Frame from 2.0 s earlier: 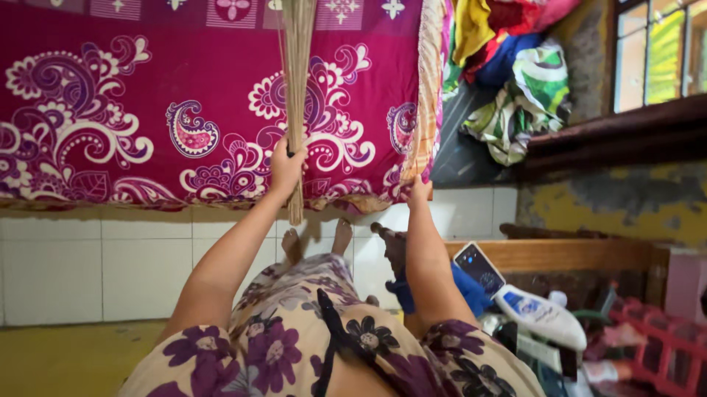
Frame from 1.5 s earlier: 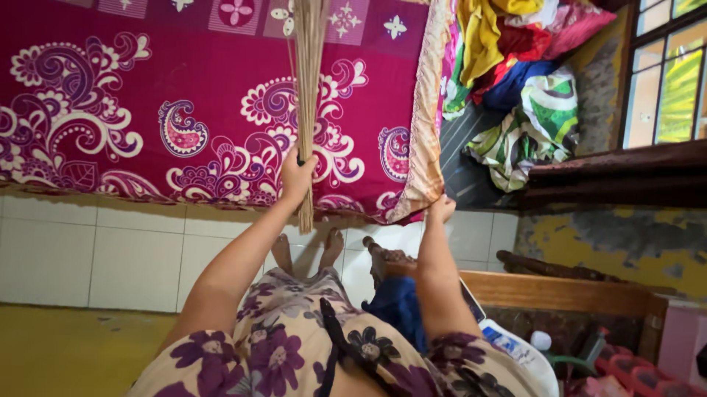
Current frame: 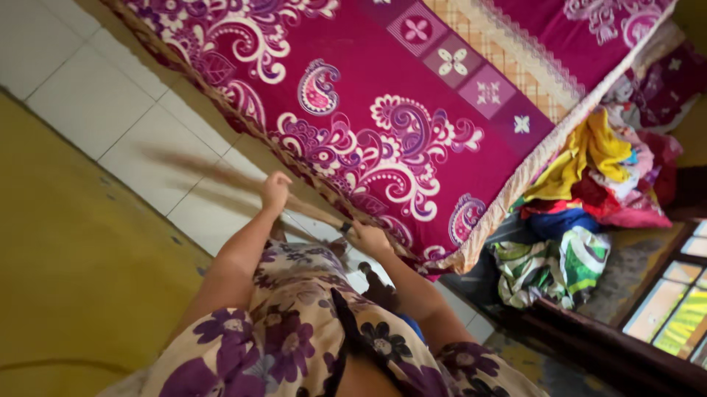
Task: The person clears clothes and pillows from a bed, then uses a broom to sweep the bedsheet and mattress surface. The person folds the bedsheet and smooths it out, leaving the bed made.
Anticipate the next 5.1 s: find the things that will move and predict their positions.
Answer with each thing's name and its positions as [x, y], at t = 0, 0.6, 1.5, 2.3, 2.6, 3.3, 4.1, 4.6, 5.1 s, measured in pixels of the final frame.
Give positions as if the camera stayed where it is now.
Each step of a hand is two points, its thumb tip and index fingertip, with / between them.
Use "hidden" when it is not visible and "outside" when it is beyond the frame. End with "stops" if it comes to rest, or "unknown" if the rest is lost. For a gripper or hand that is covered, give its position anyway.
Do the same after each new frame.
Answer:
stick broom: [263, 192] [268, 90] outside outside outside [367, 118] [386, 198] [326, 17] [421, 33]
left hand: [287, 181]/[291, 181] [224, 165]/[229, 162] [179, 82]/[184, 81] [190, 11]/outside outside [222, 19]/[242, 2] [290, 79]/[311, 68] [285, 76]/[307, 70] [304, 4]/outside
right hand: [348, 231]/[355, 222] [322, 172]/[336, 169] [298, 53]/[307, 61] [302, 20]/[310, 33] [226, 4]/[235, 9] [280, 140]/[273, 155] [292, 186]/[286, 196] [287, 119]/[297, 133] [355, 50]/[353, 61]

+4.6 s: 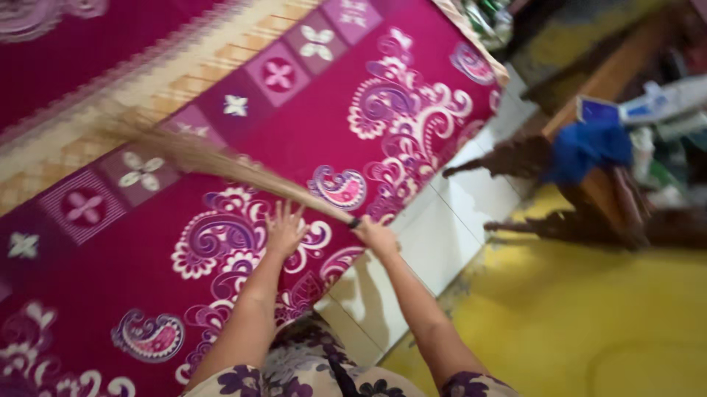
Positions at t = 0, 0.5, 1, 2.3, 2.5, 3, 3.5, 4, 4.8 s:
stick broom: [249, 174] [296, 71] [248, 32] outside outside [80, 74] outside [67, 361] [418, 168]
magenta paisley bedsheet: [210, 143] [210, 143] [210, 143] [210, 143] [210, 143] [210, 143] [210, 143] [121, 200] [220, 239]
left hand: [310, 225]/[301, 202] [230, 197]/[215, 180] [152, 162]/[125, 151] [156, 162]/[130, 155] [152, 158]/[127, 151] [136, 204]/[112, 191] outside outside [267, 278]/[271, 279]
right hand: [358, 227]/[369, 219] [300, 147]/[305, 152] [315, 97]/[329, 98] outside [56, 89]/[41, 64] [163, 175]/[161, 161] [157, 365]/[154, 357] [189, 376]/[187, 365] [425, 259]/[426, 268]

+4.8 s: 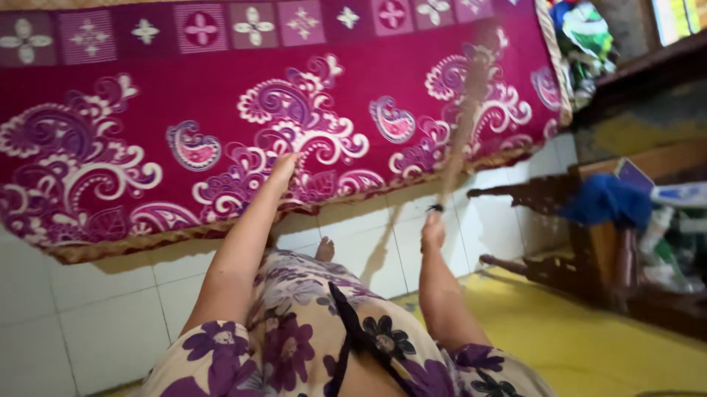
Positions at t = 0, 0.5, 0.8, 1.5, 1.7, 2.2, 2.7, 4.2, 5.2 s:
stick broom: [464, 127] [389, 117] [557, 137] [593, 48] outside outside outside [474, 36] [584, 13]
magenta paisley bedsheet: [287, 99] [296, 99] [308, 85] [263, 64] [263, 64] [263, 64] [263, 64] [398, 26] outside
left hand: [302, 152]/[303, 156] [371, 169]/[368, 175] [402, 155]/[398, 162] [507, 127]/[497, 134] [512, 85]/[505, 91] outside [504, 24]/[491, 35] [468, 113]/[457, 125] [532, 82]/[516, 93]
right hand: [431, 205]/[427, 218] [431, 219]/[434, 225] [499, 195]/[490, 205] [538, 114]/[529, 127] [510, 84]/[508, 81] [530, 78]/[522, 75] [546, 62]/[539, 59] [510, 139]/[503, 135] [556, 110]/[548, 105]

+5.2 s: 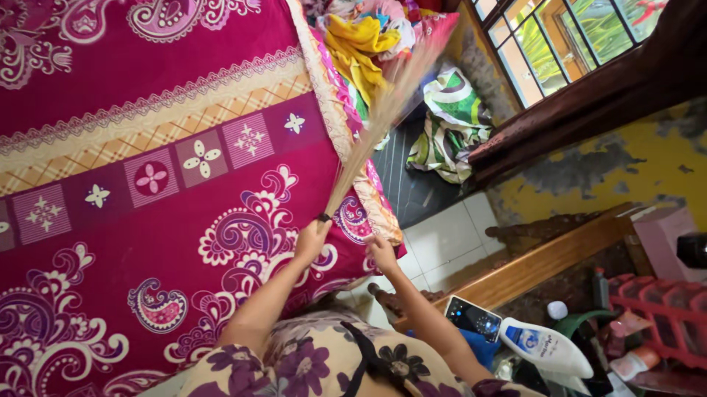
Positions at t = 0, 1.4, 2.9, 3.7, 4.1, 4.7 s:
stick broom: [373, 132] [487, 62] [455, 28] outside outside [262, 2]
magenta paisley bedsheet: [171, 165] [213, 142] stops
green and white patterned cloth: [450, 127] [450, 127] [461, 109] [445, 72] outside [260, 49]
left hand: [328, 222]/[321, 229] [468, 168]/[462, 170] [464, 98]/[467, 104] [444, 45]/[441, 55] outside [300, 84]/[300, 98]
right hand: [369, 243]/[361, 238] [481, 155]/[487, 149] [491, 100]/[493, 99] [464, 31]/[465, 27] outside [338, 26]/[344, 24]

